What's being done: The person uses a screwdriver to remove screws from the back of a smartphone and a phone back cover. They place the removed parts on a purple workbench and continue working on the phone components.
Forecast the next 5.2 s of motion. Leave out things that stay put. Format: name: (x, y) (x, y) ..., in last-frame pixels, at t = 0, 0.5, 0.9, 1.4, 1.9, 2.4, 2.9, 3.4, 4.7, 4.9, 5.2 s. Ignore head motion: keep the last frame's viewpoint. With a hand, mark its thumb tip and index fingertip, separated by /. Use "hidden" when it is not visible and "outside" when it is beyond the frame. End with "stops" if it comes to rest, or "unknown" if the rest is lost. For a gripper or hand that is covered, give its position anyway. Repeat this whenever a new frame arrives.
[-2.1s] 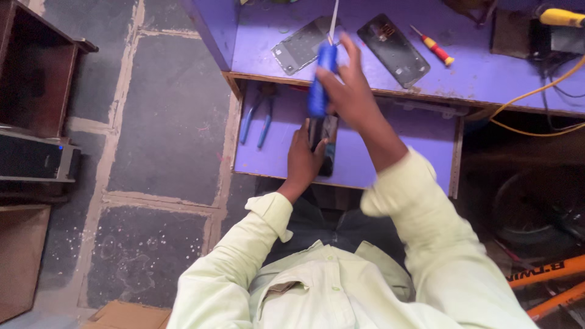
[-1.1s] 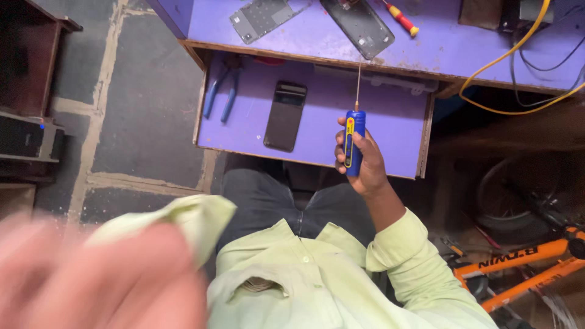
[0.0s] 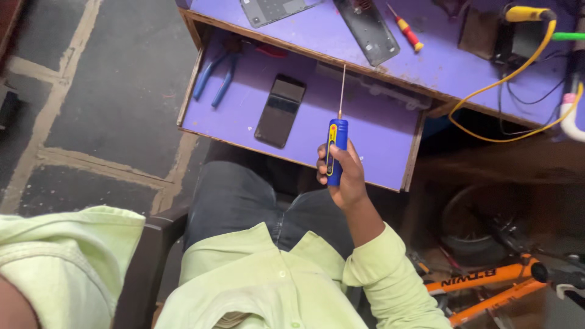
blue electric screwdriver tool: (336, 151) (331, 140) (316, 138) (306, 136) (304, 138) (305, 139) (310, 155) (307, 150) (296, 153) stops
left hand: (173, 237)/(137, 226) (217, 190)/(183, 177) (309, 118)/(304, 97) (304, 137)/(306, 121) (303, 132)/(304, 124) (303, 131)/(304, 126) (304, 141)/(307, 133) (301, 145)/(305, 134) (296, 144)/(296, 133) stops
right hand: (335, 144)/(330, 131) (329, 142)/(324, 131) (316, 147)/(309, 131) (302, 151)/(307, 124) (299, 153)/(306, 125) (300, 157)/(308, 127) (307, 164)/(311, 142) (303, 165)/(308, 138) (295, 164)/(290, 150) stops

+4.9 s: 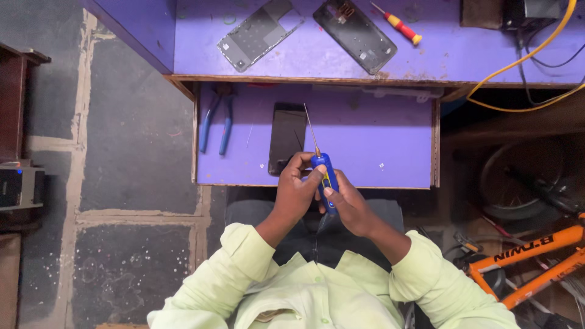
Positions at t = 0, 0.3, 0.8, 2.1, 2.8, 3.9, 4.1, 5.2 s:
blue electric screwdriver tool: (324, 178) (325, 179) (327, 179) (327, 180) (331, 182) (345, 185) (346, 183) (327, 190)
grey phone back cover with dotted pad: (258, 35) (258, 35) (258, 35) (258, 35) hidden (253, 41) (254, 44) (286, 127)
left hand: (322, 170)/(321, 162) (322, 171)/(320, 161) (324, 172)/(322, 161) (324, 172)/(321, 163) (329, 174)/(326, 164) (257, 56)/(218, 34) (241, 54)/(230, 51) (277, 139)/(287, 127)
right hand: (328, 190)/(317, 177) (328, 192)/(318, 177) (328, 192)/(320, 179) (330, 193)/(320, 176) (335, 184)/(324, 178) (347, 175)/(337, 170) (348, 173)/(338, 169) (324, 198)/(325, 183)

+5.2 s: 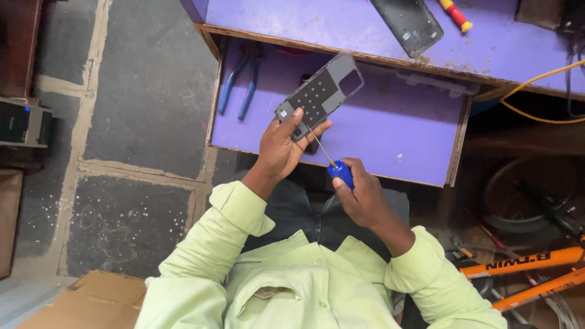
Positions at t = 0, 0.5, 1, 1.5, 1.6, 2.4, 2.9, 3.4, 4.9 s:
blue electric screwdriver tool: (340, 173) (338, 177) (337, 177) (340, 175) (340, 175) (340, 171) (341, 169) (344, 167) (352, 161)
grey phone back cover with dotted pad: (319, 95) (318, 101) (302, 106) (301, 106) (303, 106) (299, 103) (297, 103) (295, 103) (300, 104)
left hand: (297, 111)/(309, 100) (288, 111)/(308, 100) (277, 108)/(300, 101) (279, 110)/(299, 102) (283, 111)/(302, 105) (286, 114)/(303, 105) (288, 115)/(302, 102) stops
right hand: (336, 180)/(339, 165) (332, 184)/(337, 165) (329, 183)/(335, 166) (333, 180)/(339, 163) (333, 179)/(339, 162) (334, 177)/(341, 158) (336, 174)/(343, 156) (338, 173)/(345, 155) (346, 166)/(354, 148)

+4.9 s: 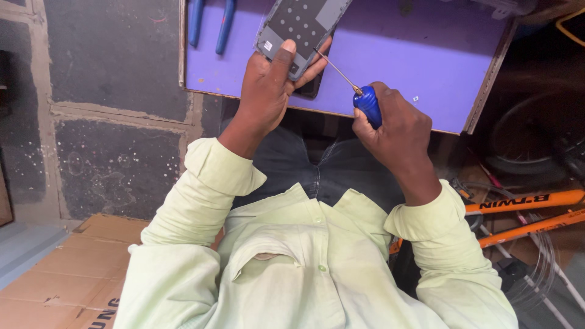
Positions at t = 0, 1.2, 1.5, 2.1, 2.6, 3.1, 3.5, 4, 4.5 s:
blue electric screwdriver tool: (367, 103) (379, 98) (375, 101) (382, 97) (386, 97) stops
grey phone back cover with dotted pad: (302, 23) (310, 22) (311, 22) (315, 21) stops
right hand: (358, 110)/(371, 86) (368, 103)/(382, 81) (365, 109)/(377, 86) (371, 104)/(387, 80) (372, 103)/(390, 80) (375, 99)/(392, 76) (373, 103)/(390, 79) stops

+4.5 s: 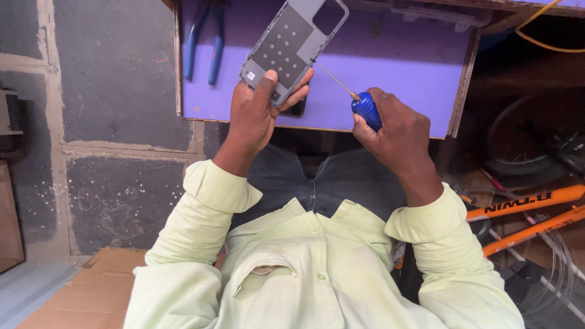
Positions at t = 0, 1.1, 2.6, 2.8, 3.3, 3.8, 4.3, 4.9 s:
blue electric screwdriver tool: (366, 109) (364, 110) (370, 106) (371, 104) (373, 101) (386, 94) (405, 103) (374, 119)
grey phone back cover with dotted pad: (292, 49) (294, 50) (295, 51) (294, 52) (295, 52) (295, 53) (329, 75) (313, 99)
left hand: (270, 68)/(288, 56) (270, 68)/(288, 57) (272, 71)/(290, 57) (273, 71)/(289, 57) (272, 72)/(291, 58) (273, 74)/(290, 60) (302, 94)/(309, 93) (332, 111)/(345, 109)
right hand: (354, 116)/(365, 95) (352, 117)/(365, 97) (360, 112)/(374, 90) (361, 111)/(374, 89) (364, 109)/(378, 87) (376, 97)/(392, 76) (397, 92)/(400, 81) (357, 111)/(368, 97)

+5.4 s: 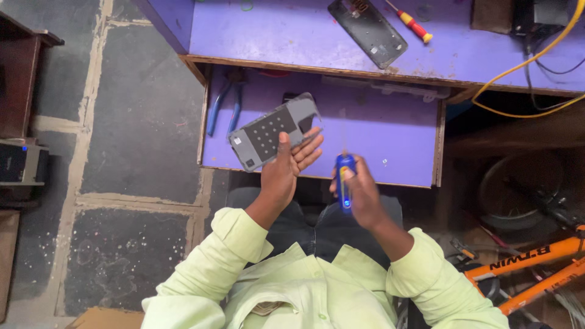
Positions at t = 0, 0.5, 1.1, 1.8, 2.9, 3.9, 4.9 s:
blue electric screwdriver tool: (346, 178) (329, 183) (329, 185) (333, 197) (328, 194) (329, 188) (336, 189)
grey phone back cover with dotted pad: (275, 132) (270, 131) (268, 130) (262, 131) (263, 130) (256, 134) (262, 134)
left hand: (280, 134)/(305, 125) (277, 133)/(301, 120) (281, 135)/(295, 116) (276, 134)/(290, 117) (277, 134)/(287, 112) (272, 134)/(294, 122) (277, 135)/(289, 116)
right hand: (347, 169)/(340, 156) (327, 186)/(324, 171) (329, 191)/(327, 174) (337, 186)/(318, 180) (328, 193)/(320, 177) (340, 206)/(321, 167) (335, 182)/(326, 174)

